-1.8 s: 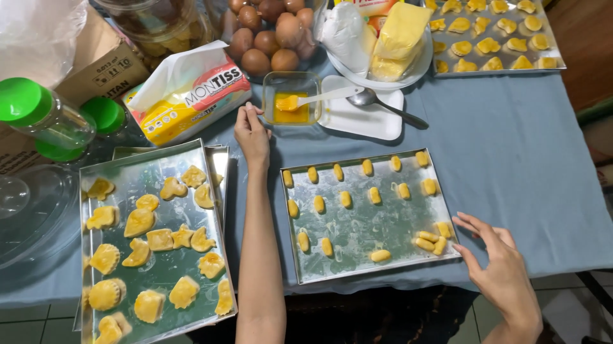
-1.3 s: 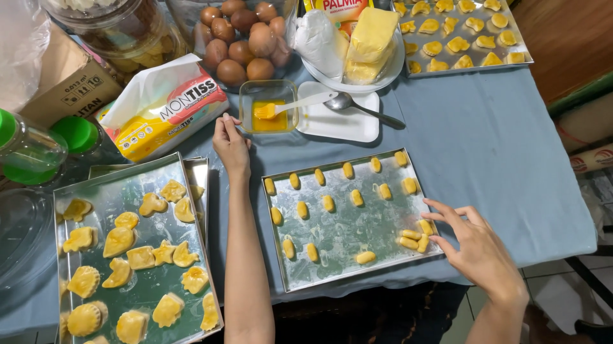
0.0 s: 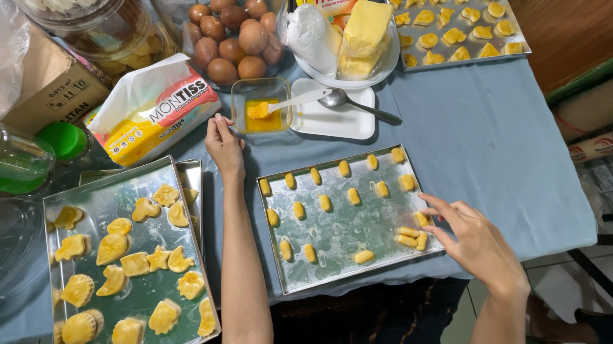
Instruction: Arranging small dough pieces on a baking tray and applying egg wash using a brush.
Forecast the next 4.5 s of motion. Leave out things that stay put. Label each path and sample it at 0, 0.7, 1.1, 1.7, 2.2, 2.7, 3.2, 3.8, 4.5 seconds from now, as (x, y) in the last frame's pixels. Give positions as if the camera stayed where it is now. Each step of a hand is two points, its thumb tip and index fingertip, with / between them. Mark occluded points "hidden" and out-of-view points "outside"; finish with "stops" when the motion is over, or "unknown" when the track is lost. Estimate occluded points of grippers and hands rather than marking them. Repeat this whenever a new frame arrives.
small oblong dough piece: (408, 232) (395, 220) (393, 220) (395, 220) (401, 219) (394, 221) (388, 219) (392, 220) (394, 218)
right hand: (429, 230)/(419, 194) (401, 230)/(400, 186) (388, 235)/(385, 193) (400, 221)/(406, 182) (412, 222)/(408, 186) (399, 230)/(391, 193) (390, 225)/(383, 204) (395, 225)/(391, 216) (396, 222)/(392, 215)

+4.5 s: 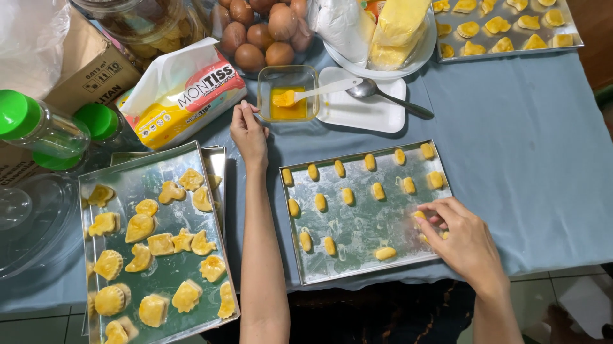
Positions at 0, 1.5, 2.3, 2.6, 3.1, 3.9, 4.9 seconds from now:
small oblong dough piece: (385, 253) (389, 224) stops
small oblong dough piece: (423, 238) hidden (430, 241) (418, 246) (357, 234) stops
right hand: (421, 221)/(417, 214) (385, 237)/(387, 206) (424, 247)/(430, 231) (411, 251)/(420, 237) (349, 240)/(355, 220) (356, 242)/(352, 222) (445, 244)/(464, 253)

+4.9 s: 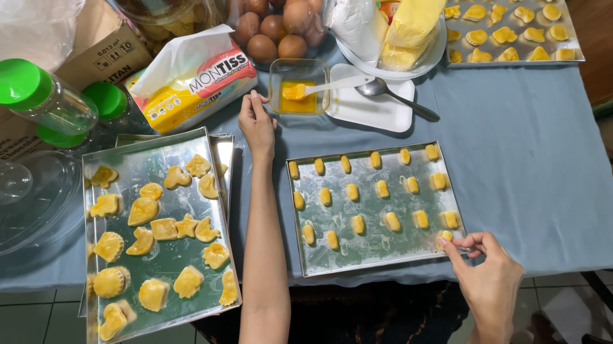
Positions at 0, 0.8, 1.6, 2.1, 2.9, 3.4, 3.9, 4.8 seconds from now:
small oblong dough piece: (444, 238) (334, 224) (324, 227) stops
small oblong dough piece: (332, 239) (332, 239) (332, 239) (328, 242) (328, 244) (371, 248) (385, 245) (378, 253)
right hand: (444, 242)/(461, 251) (337, 228)/(337, 216) (324, 234)/(330, 221) (328, 255)/(336, 241) (332, 253)/(337, 244) (376, 259)/(380, 248) (392, 256)/(391, 246) (410, 243)/(404, 230)

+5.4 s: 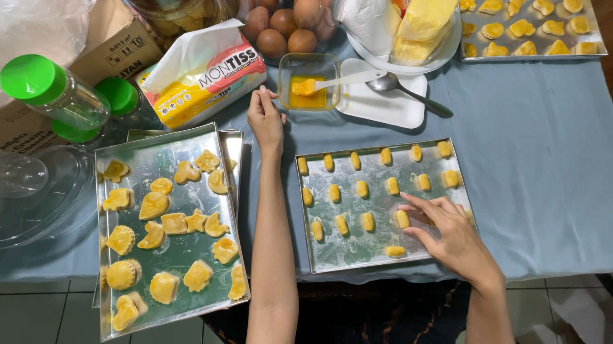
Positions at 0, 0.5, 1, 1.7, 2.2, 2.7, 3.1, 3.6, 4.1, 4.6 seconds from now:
pastry brush with orange bristles: (336, 82) (336, 82) (336, 82) (336, 82) (336, 82) (336, 82) (336, 82) (331, 78) (326, 69) (324, 80)
metal baking tray of oblong dough pieces: (386, 206) (386, 206) (386, 206) (386, 206) (385, 205) (381, 197) stops
left hand: (262, 89)/(275, 102) (263, 89)/(275, 101) (261, 89)/(274, 101) (262, 89)/(274, 102) (263, 89)/(273, 101) (264, 89)/(269, 95) (266, 89)/(270, 96) (277, 87)/(273, 91) stops
right hand: (406, 232)/(402, 192) (437, 231)/(445, 188) (457, 229)/(462, 190) (464, 227)/(461, 190) (470, 214)/(479, 204) (464, 206)/(467, 207) (470, 196)/(474, 194) (356, 81)/(377, 68) (355, 32)/(355, 47) (335, 36)/(334, 52)

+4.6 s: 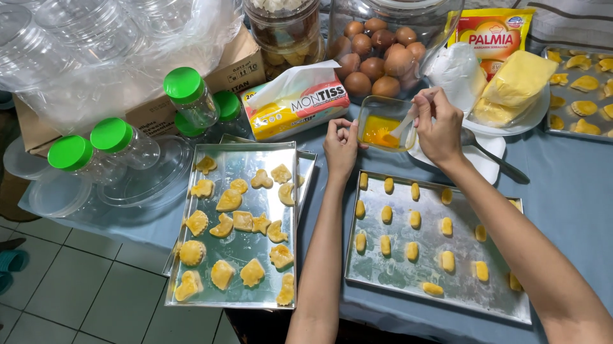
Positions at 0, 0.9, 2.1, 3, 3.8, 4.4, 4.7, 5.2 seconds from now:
pastry brush with orange bristles: (402, 126) (415, 122) (456, 138) (451, 140) (455, 139) (408, 173) (409, 172) (411, 169)
right hand: (421, 91)/(415, 104) (436, 113)/(430, 119) (488, 144)/(504, 140) (478, 148)/(495, 148) (483, 143)/(499, 148) (436, 166)/(447, 163) (440, 164)/(452, 161) (440, 165)/(453, 164)

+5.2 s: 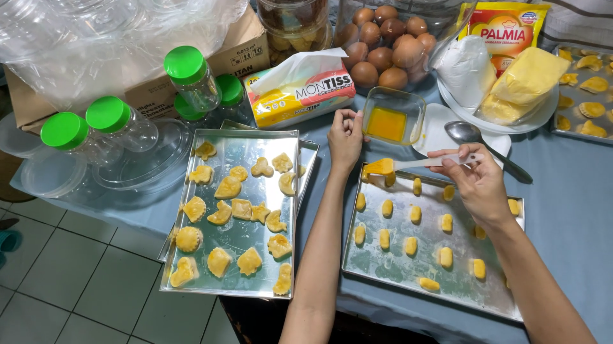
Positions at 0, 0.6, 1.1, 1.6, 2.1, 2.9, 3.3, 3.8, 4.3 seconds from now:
pastry brush with orange bristles: (417, 163) (417, 165) (421, 161) (421, 161) (413, 171) (412, 170) (417, 165) (423, 160) (446, 141)
right hand: (446, 160)/(459, 160) (443, 162)/(456, 163) (449, 159)/(463, 161) (449, 161)/(464, 162) (440, 168)/(453, 170) (441, 169)/(454, 170) (444, 164)/(459, 165) (449, 160)/(463, 161) (480, 144)/(495, 149)

